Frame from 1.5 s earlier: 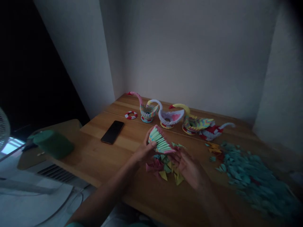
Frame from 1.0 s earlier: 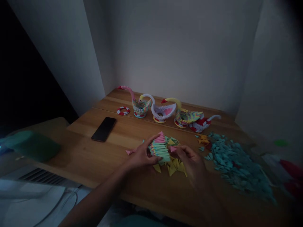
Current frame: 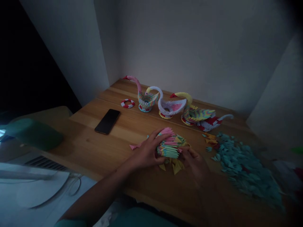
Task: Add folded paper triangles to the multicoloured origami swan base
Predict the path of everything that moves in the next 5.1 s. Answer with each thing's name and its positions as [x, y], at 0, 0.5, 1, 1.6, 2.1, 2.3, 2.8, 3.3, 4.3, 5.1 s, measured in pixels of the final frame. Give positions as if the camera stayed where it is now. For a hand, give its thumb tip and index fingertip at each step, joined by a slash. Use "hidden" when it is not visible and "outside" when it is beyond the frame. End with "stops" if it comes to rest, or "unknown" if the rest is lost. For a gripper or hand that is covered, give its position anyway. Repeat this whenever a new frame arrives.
multicoloured origami swan base: [168, 144] [167, 144] [167, 144] [168, 144] [167, 143] [167, 142] [166, 140] [165, 139] [166, 140] [163, 135]
pink folded paper triangle: [180, 151] [180, 151] [180, 151] [180, 152] [178, 150] [177, 149] [175, 146] [174, 146] hidden hidden
left hand: [163, 157]/[171, 134] [163, 158]/[171, 135] [163, 158]/[171, 135] [163, 157]/[172, 136] [162, 156]/[172, 136] [161, 154]/[171, 135] [160, 153]/[170, 133] [160, 152]/[168, 132] [160, 153]/[170, 134] [163, 148]/[163, 128]
right hand: [183, 149]/[177, 150] [182, 149]/[178, 150] [182, 149]/[178, 150] [181, 150]/[177, 150] [180, 148]/[175, 147] [180, 148]/[177, 149] [177, 145]/[176, 147] [177, 145]/[175, 145] [173, 146]/[171, 144] [168, 142]/[166, 141]

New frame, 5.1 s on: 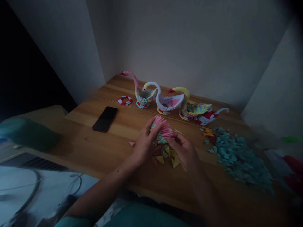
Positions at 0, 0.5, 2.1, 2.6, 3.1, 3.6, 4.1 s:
multicoloured origami swan base: [162, 131] [150, 134] [151, 135] [153, 135] [155, 137] [155, 135] [148, 127]
left hand: [162, 144]/[161, 123] [142, 123]/[156, 129] [143, 125]/[158, 128] [143, 123]/[161, 128] [146, 124]/[162, 130] [143, 124]/[164, 129] [138, 120]/[153, 121]
right hand: [167, 137]/[165, 136] [153, 144]/[151, 140] [149, 139]/[150, 130] [152, 146]/[151, 131] [151, 142]/[152, 138] [160, 145]/[157, 135] [175, 135]/[170, 125]

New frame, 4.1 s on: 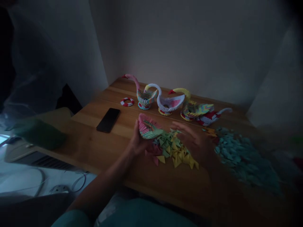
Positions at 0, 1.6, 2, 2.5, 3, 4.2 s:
multicoloured origami swan base: [149, 127] [145, 129] [151, 110] [152, 104] [154, 108] [176, 125]
left hand: [140, 120]/[154, 122] [139, 120]/[145, 118] [144, 109]/[151, 105] [146, 104]/[157, 100] [146, 105]/[156, 104] [164, 122]/[170, 122]
right hand: [174, 135]/[170, 124] [172, 141]/[169, 144] [176, 141]/[172, 140] [193, 151]/[185, 147] [196, 152]/[191, 148] [193, 126]/[181, 120]

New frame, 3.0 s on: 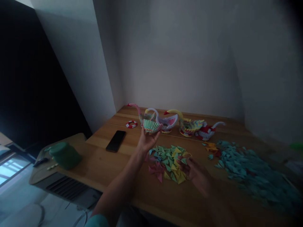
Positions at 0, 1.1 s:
multicoloured origami swan base: [151, 127] [169, 138]
left hand: [145, 125]/[153, 123] [160, 137]/[165, 137]
right hand: [187, 159]/[185, 158] [180, 137]/[173, 134]

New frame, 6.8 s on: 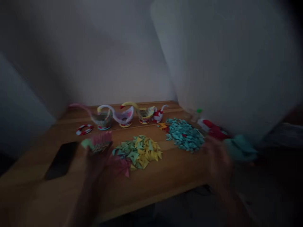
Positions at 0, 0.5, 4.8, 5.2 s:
left hand: [93, 141]/[103, 137] [90, 136]/[98, 131] [86, 139]/[95, 132] [85, 138]/[97, 131]
right hand: [205, 147]/[204, 140] [145, 146]/[141, 144] unknown

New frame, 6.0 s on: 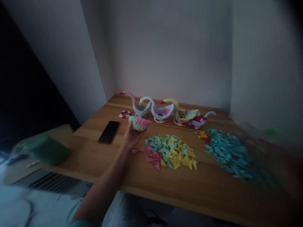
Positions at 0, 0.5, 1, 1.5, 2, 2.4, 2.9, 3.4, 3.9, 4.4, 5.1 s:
multicoloured origami swan base: [139, 124] [139, 121] [137, 122] [144, 126] [148, 129] [142, 127] [149, 130] [150, 131] stops
pink folded paper triangle: [141, 149] [141, 149] [153, 145] [166, 141] [172, 138] [168, 140] [170, 139] [171, 139] [175, 140] stops
left hand: [132, 119]/[141, 117] [131, 120]/[138, 118] [131, 120]/[140, 120] [139, 124]/[143, 123] [145, 128]/[145, 123] [142, 125]/[137, 120] [149, 130]/[145, 122] [150, 130]/[146, 122] stops

